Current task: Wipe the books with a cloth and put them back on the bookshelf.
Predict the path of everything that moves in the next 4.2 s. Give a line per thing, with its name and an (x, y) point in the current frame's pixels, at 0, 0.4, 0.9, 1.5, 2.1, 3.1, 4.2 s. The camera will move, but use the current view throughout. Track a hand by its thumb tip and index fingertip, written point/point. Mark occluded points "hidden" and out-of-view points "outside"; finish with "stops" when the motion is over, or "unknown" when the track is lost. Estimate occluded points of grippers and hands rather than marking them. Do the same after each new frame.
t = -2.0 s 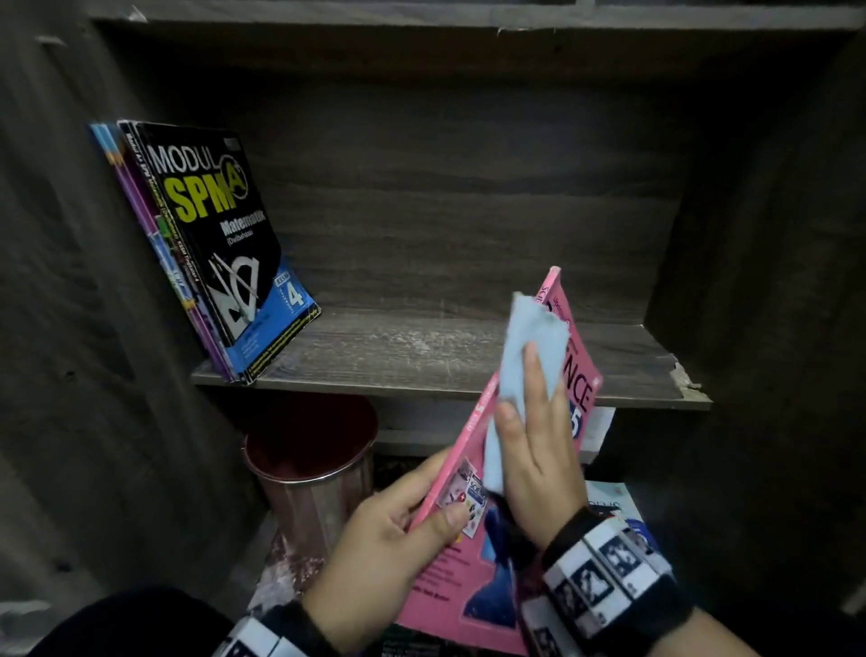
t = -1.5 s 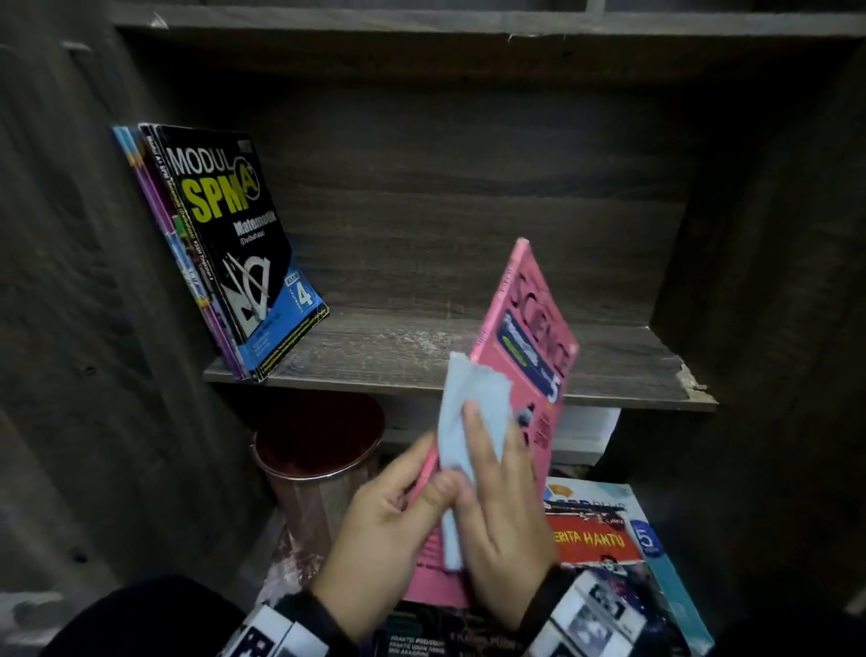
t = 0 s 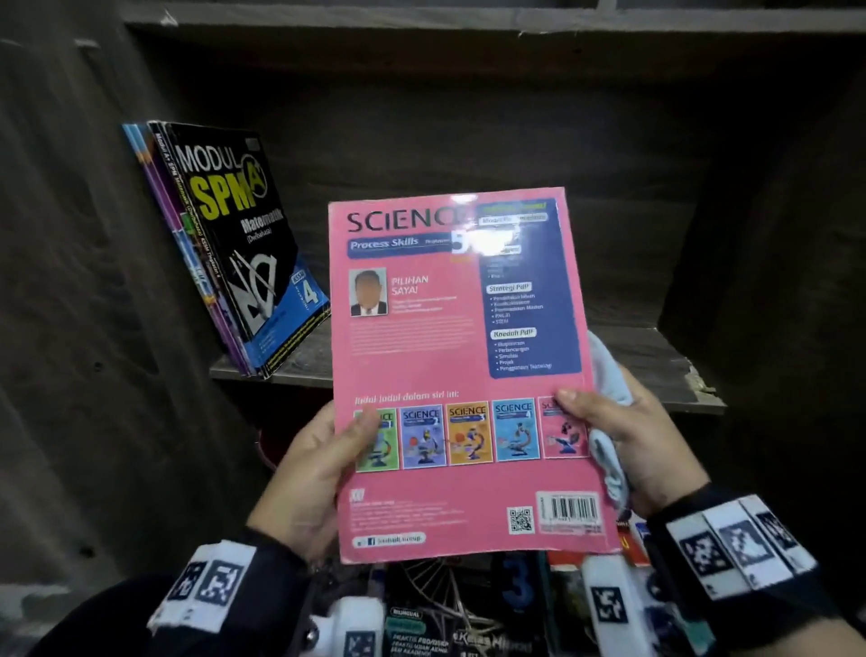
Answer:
light blue cloth: (609, 406) (576, 388) (524, 375) (541, 370) (485, 392) (538, 514) (272, 370)
pink Science 5 workbook: (467, 373) (455, 390) (465, 398) (482, 425) (476, 424) (379, 384) (201, 233)
left hand: (388, 413)/(392, 400) (395, 422)/(401, 391) (396, 428)/(422, 399) (442, 454)/(466, 422) (424, 448)/(445, 423) (320, 377)/(342, 363) (247, 369)/(253, 345)
right hand: (559, 394)/(549, 333) (539, 414)/(561, 375) (502, 423)/(506, 369) (510, 406)/(525, 353) (459, 449)/(455, 390) (494, 459)/(453, 431) (249, 332)/(256, 311)

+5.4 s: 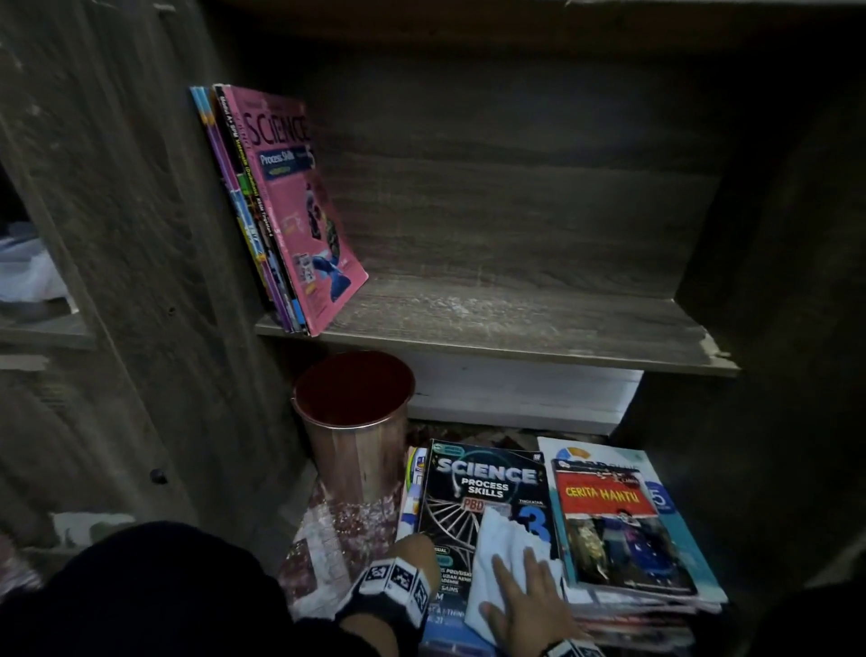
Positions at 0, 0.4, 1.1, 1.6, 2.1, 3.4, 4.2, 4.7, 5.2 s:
light blue cloth: (507, 558) (483, 546) (552, 325) (593, 320) (630, 310) (533, 364) (611, 320) (491, 404) (557, 394)
black and blue Science 3 workbook: (476, 535) (519, 535) (525, 396) (539, 349) (573, 373) (545, 298) (570, 386) (526, 274) (566, 280)
left hand: (430, 562)/(421, 554) (468, 535)/(452, 514) (439, 433)/(453, 390) (466, 407)/(466, 372) (493, 440)/(495, 391) (460, 394)/(468, 356) (498, 440)/(502, 406) (448, 402)/(445, 350) (505, 436)/(505, 367)
right hand: (495, 592)/(495, 555) (460, 573)/(461, 533) (523, 363)/(535, 317) (565, 355)/(570, 318) (604, 337)/(621, 296) (489, 425)/(508, 372) (589, 349)/(586, 324) (494, 383)/(502, 349) (524, 363)/(533, 318)

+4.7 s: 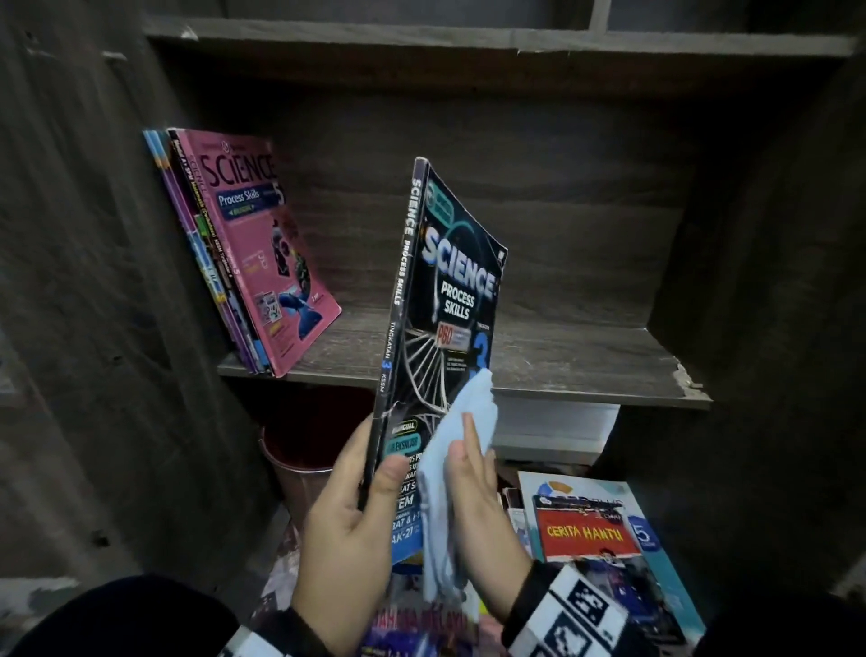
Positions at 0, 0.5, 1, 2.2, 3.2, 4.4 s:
light blue cloth: (453, 454) (518, 446) (573, 397) (519, 397) (571, 381) (550, 385)
black and blue Science 3 workbook: (436, 359) (490, 358) (456, 406) (447, 411) (492, 474) (463, 414)
left hand: (400, 461)/(398, 403) (459, 498)/(463, 418) (376, 413)/(366, 448) (374, 427)/(410, 432) (456, 489)/(465, 463) (388, 443)/(414, 413)
right hand: (454, 433)/(466, 393) (485, 412)/(492, 365) (524, 415)/(528, 345) (498, 419)/(521, 367) (551, 374)/(559, 336) (542, 352)/(569, 328)

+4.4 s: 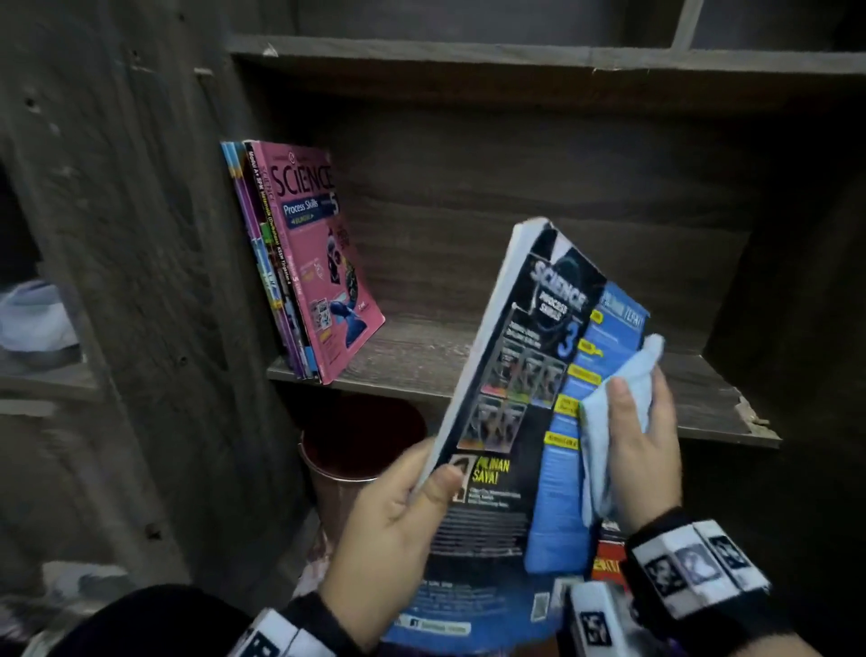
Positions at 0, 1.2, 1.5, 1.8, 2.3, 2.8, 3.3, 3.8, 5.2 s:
light blue cloth: (612, 413) (373, 330) (335, 359) (342, 362) (490, 528) outside (485, 617) (550, 520) (609, 419)
black and blue Science 3 workbook: (528, 440) (351, 219) (321, 245) (323, 251) stops
small purple Bahasa Melayu book: (456, 642) (456, 642) (456, 642) (456, 642) (456, 642) (456, 642) (484, 582) (520, 548) (565, 494)
left hand: (456, 467)/(480, 437) (297, 358)/(293, 326) (292, 362)/(295, 327) (300, 371)/(310, 355) (368, 461)/(370, 466) (409, 632)/(402, 618) (473, 572)/(468, 570) (511, 522)/(528, 511) (581, 515)/(577, 467)
right hand: (607, 379)/(633, 355) (359, 301)/(380, 284) (315, 344)/(335, 310) (321, 353)/(334, 318) (471, 513)/(471, 479) outside/(489, 629) (473, 619)/(472, 573) (537, 539)/(550, 497) (602, 449)/(591, 402)

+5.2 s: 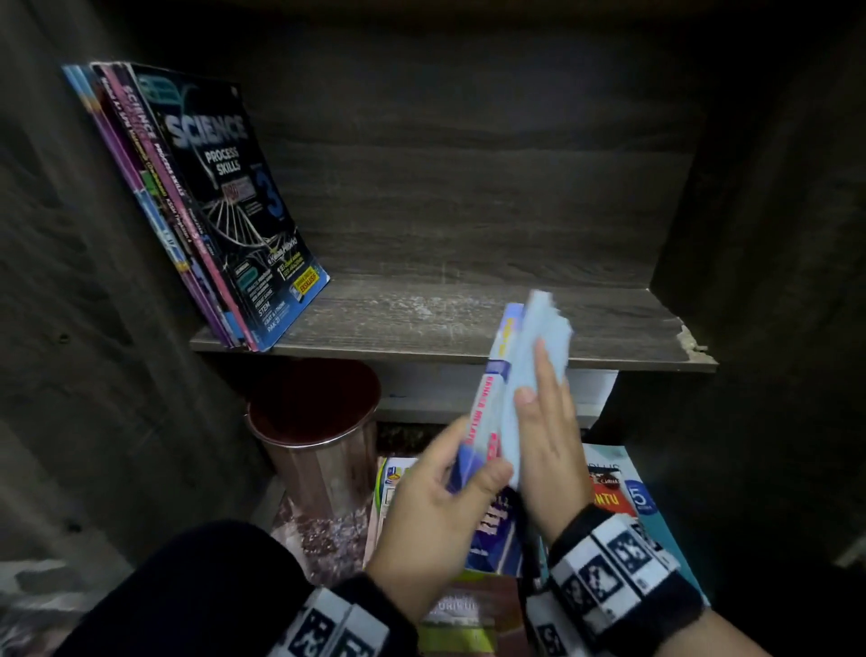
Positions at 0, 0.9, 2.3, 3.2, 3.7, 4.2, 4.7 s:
light blue cloth: (539, 359) (579, 383) (470, 433) (314, 305) (291, 319) (286, 309) (282, 318)
small purple Bahasa Melayu book: (494, 440) (475, 400) (382, 330) (286, 225) (249, 248) stops
left hand: (507, 460)/(505, 412) (448, 426)/(431, 384) (325, 353)/(339, 317) (247, 325)/(242, 339) (253, 336)/(250, 346) stops
right hand: (529, 390)/(523, 344) (518, 406)/(532, 361) (450, 398)/(455, 367) (286, 282)/(314, 279) (254, 314)/(279, 277) (258, 316)/(280, 288) (259, 321)/(278, 299)

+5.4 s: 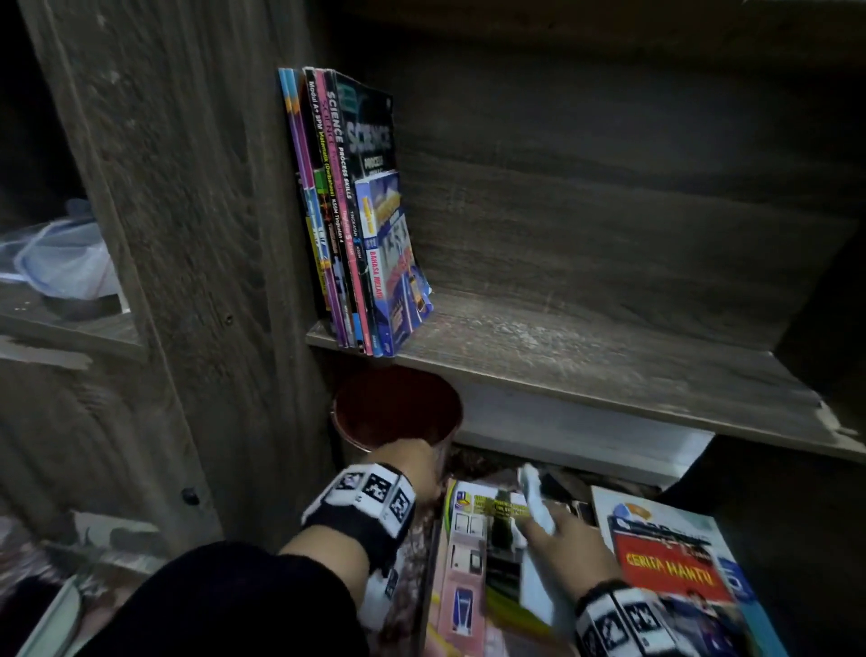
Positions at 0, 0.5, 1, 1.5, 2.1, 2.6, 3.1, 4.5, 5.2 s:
light blue cloth: (539, 549) (543, 645) (582, 586) (667, 424) (676, 424) (707, 413) (696, 420) (685, 464) (754, 434)
pink school log book: (494, 576) (494, 576) (530, 571) (551, 512) (519, 456) (562, 481) (554, 473) (574, 385) (547, 421)
left hand: (433, 479)/(426, 473) (459, 609)/(435, 589) (560, 580)/(561, 570) (597, 601)/(595, 531) (492, 461)/(503, 430) (574, 476)/(588, 470) (556, 463)/(565, 455) (712, 567)/(678, 433) (478, 382)/(501, 379)
right hand: (520, 507)/(526, 502) outside/(533, 616) (561, 590)/(563, 545) (652, 446)/(668, 393) (667, 421)/(703, 375) (694, 408)/(713, 371) (682, 428)/(697, 386) (601, 516)/(671, 407) (683, 447)/(732, 372)

